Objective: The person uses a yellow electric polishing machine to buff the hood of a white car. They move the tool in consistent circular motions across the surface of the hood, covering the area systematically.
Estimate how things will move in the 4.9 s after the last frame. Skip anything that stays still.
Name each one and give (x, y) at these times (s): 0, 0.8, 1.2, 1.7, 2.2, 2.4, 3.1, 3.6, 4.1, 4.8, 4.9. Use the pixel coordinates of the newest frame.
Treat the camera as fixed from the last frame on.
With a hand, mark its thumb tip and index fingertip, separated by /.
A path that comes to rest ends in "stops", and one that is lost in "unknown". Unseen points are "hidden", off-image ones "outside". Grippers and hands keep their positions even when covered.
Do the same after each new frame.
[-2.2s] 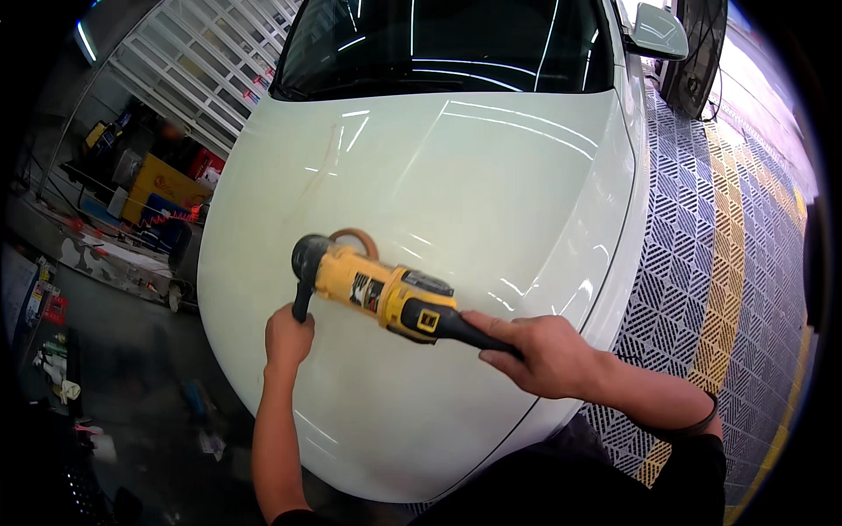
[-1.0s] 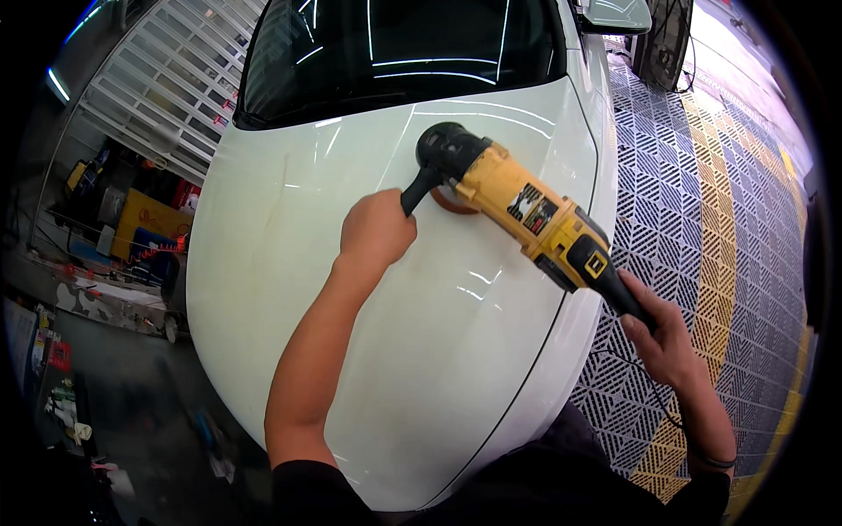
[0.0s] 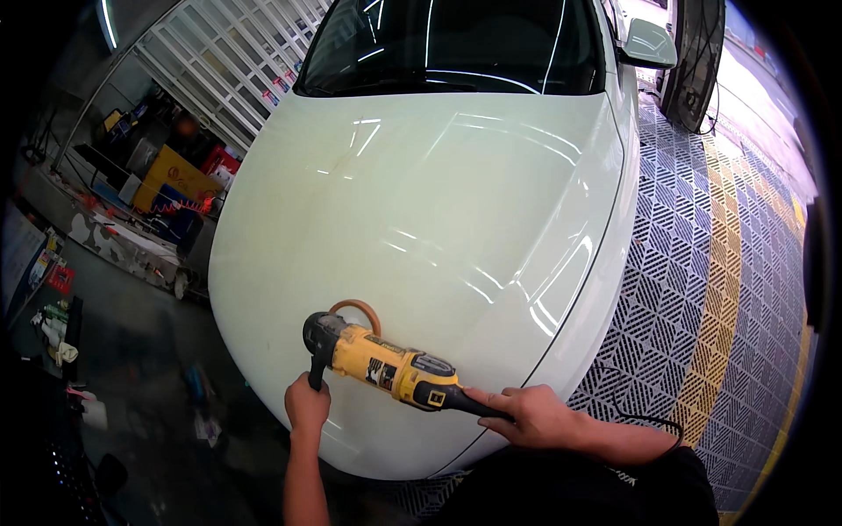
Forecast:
yellow electric polisher: (387, 366) (521, 101) (459, 94) (362, 195) (352, 238) (399, 170) (480, 108) (368, 282) (449, 158) (501, 102) (478, 100)
left hand: (321, 381)/(317, 387) (429, 115)/(424, 115) (376, 119)/(373, 120) (297, 242)/(295, 246) (297, 286)/(294, 290) (330, 214)/(327, 217) (396, 138)/(392, 140) (308, 316)/(304, 321) (368, 183)/(362, 186) (414, 119)/(412, 118) (398, 120)/(395, 120)
right hand: (485, 425)/(468, 388) (584, 147)/(579, 131) (523, 112)/(522, 105) (439, 206)/(427, 187) (437, 253)/(420, 228) (485, 194)/(470, 170) (556, 148)/(550, 134) (467, 314)/(449, 281) (536, 207)/(525, 177) (571, 151)/(565, 136) (550, 141)/(544, 127)

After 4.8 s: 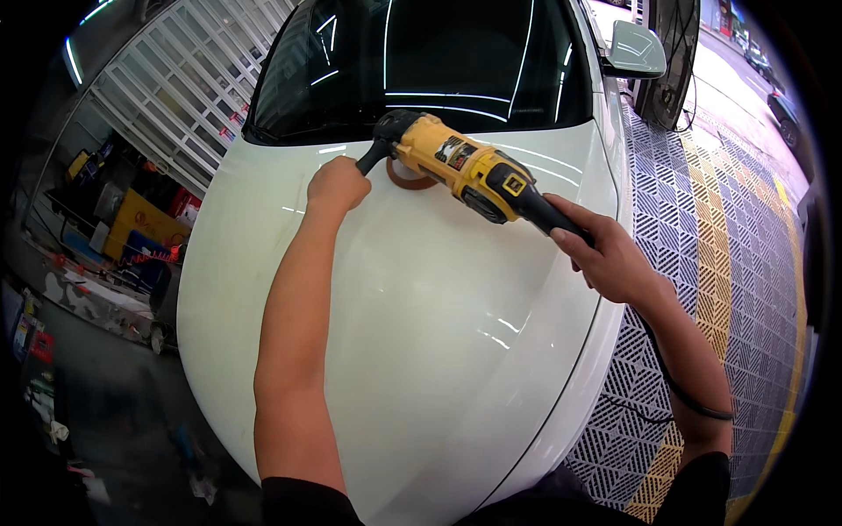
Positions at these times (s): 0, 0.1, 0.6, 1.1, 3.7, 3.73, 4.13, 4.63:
yellow electric polisher: (458, 160) (427, 159) (539, 153) (445, 364) (292, 353) (282, 340) (253, 310) (253, 451)
left hand: (352, 186)/(350, 183) (333, 189)/(332, 187) (417, 170)/(414, 167) (338, 364)/(332, 366) (232, 334)/(225, 354) (224, 320)/(218, 341) (222, 312)/(226, 331) (228, 451)/(238, 462)
right hand: (554, 236)/(545, 206) (526, 222)/(517, 194) (633, 240)/(623, 207) (554, 459)/(552, 412) (388, 459)/(383, 413) (376, 443)/(371, 397) (308, 369)/(303, 334) (306, 497)/(290, 468)

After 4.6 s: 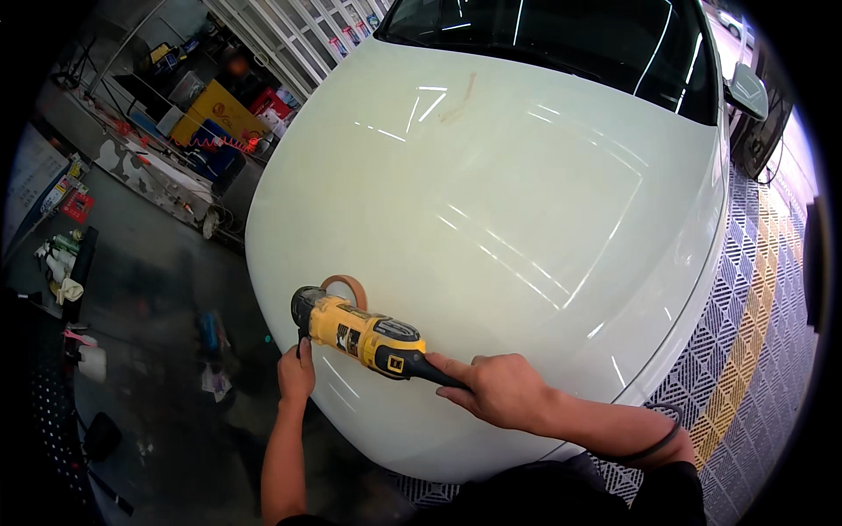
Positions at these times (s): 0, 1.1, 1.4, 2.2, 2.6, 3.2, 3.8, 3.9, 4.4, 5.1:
yellow electric polisher: (358, 335) (539, 105) (450, 165) (552, 119) (534, 151) (416, 301) (632, 149) (630, 158) (453, 358) (634, 280)
left hand: (305, 337)/(307, 354) (466, 95)/(438, 125) (380, 166)/(363, 198) (474, 109)/(445, 134) (450, 145)/(422, 175) (342, 300)/(338, 325) (554, 114)/(517, 139) (549, 124)/(512, 149) (369, 335)/(358, 351) (561, 213)/(513, 232)
right hand: (446, 392)/(434, 353) (618, 161)/(612, 143) (546, 215)/(537, 186) (637, 183)/(631, 163) (624, 228)/(616, 198) (531, 368)/(518, 326) (691, 246)/(689, 217) (691, 261)/(689, 229) (541, 445)/(541, 404) (658, 399)/(674, 358)

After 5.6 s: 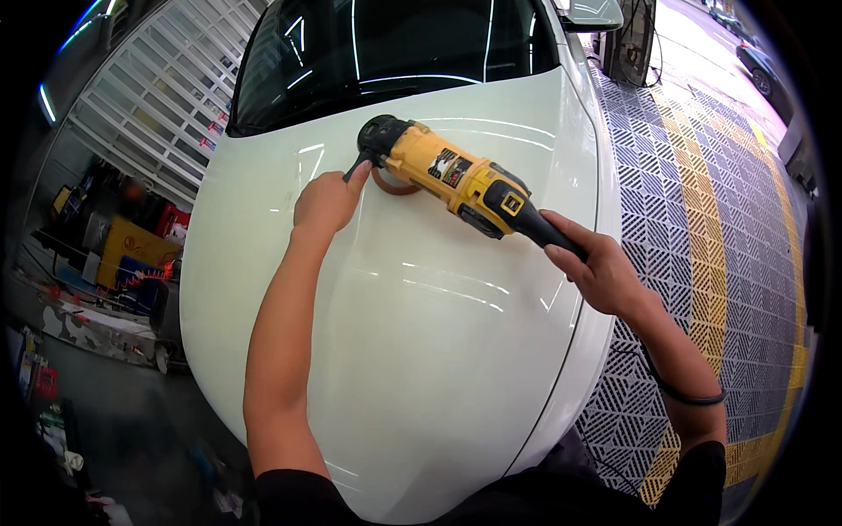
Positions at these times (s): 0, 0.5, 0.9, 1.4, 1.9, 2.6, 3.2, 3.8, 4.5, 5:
yellow electric polisher: (450, 174) (322, 346) (340, 356) (443, 117) (531, 190) (478, 326) (592, 91) (569, 281) (507, 321) (608, 92)
left hand: (365, 164)/(340, 202) (265, 351)/(267, 373) (277, 363)/(278, 385) (365, 121)/(345, 159) (434, 168)/(401, 207) (379, 308)/(358, 337) (517, 71)/(484, 98) (466, 263)/(433, 298) (400, 336)/(385, 366) (531, 77)/(505, 108)
right hand: (549, 254)/(541, 218) (420, 402)/(402, 363) (448, 413)/(426, 371) (541, 174)/(534, 150) (621, 284)/(616, 244) (584, 411)/(581, 363) (665, 163)/(655, 144) (655, 370)/(654, 325) (633, 371)/(615, 329) (685, 162)/(671, 141)

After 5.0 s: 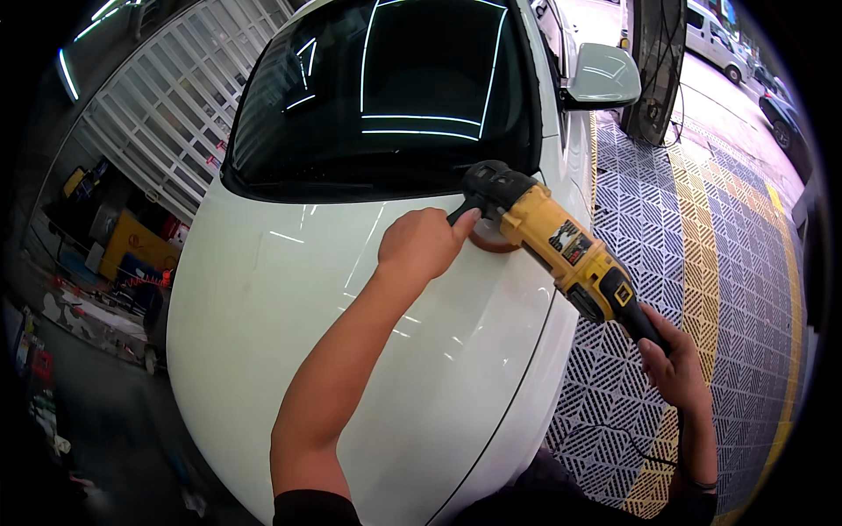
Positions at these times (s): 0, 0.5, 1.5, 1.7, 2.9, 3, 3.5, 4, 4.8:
yellow electric polisher: (564, 247) (375, 218) (449, 440) (390, 498) (271, 397) (261, 357) (220, 362) (226, 482) (252, 315)
left hand: (469, 218)/(432, 254) (311, 218)/(296, 248) (354, 422)/(339, 442) (314, 482)/(308, 494) (228, 371)/(225, 389) (217, 336)/(213, 356) (201, 361)/(207, 378) (214, 484)/(226, 494) (225, 305)/(225, 322)
right hand: (639, 350)/(636, 312) (464, 278)/(459, 242) (544, 508)/(543, 474) outside (346, 478)/(340, 442) (328, 444)/(326, 406) (261, 409)/(259, 382) (260, 514)/(251, 494) (300, 378)/(305, 347)

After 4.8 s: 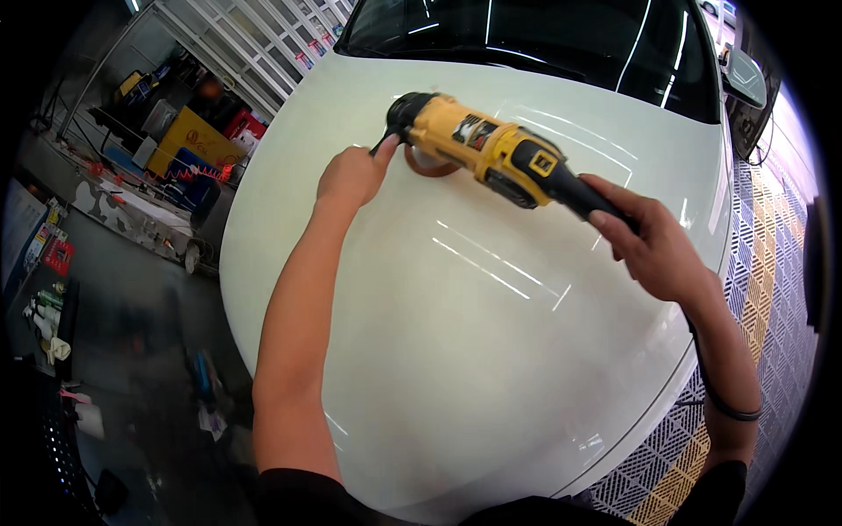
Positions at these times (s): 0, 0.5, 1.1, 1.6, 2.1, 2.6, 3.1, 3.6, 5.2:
yellow electric polisher: (479, 142) (390, 248) (340, 376) (512, 140) (466, 83) (310, 259) (343, 161) (550, 76) (685, 119)
left hand: (396, 140)/(371, 173) (321, 246)/(314, 272) (284, 374)/(289, 389) (409, 144)/(384, 152) (377, 126)/(363, 124) (269, 307)/(262, 310) (293, 214)/(281, 218) (428, 100)/(425, 96) (571, 89)/(564, 87)
right hand: (598, 220)/(588, 187) (507, 337)/(495, 289) (444, 452)/(424, 412) (607, 233)/(600, 196) (554, 117)/(551, 107) (394, 291)/(385, 262) (429, 179)/(419, 155) (635, 129)/(627, 103) (759, 204)/(752, 176)

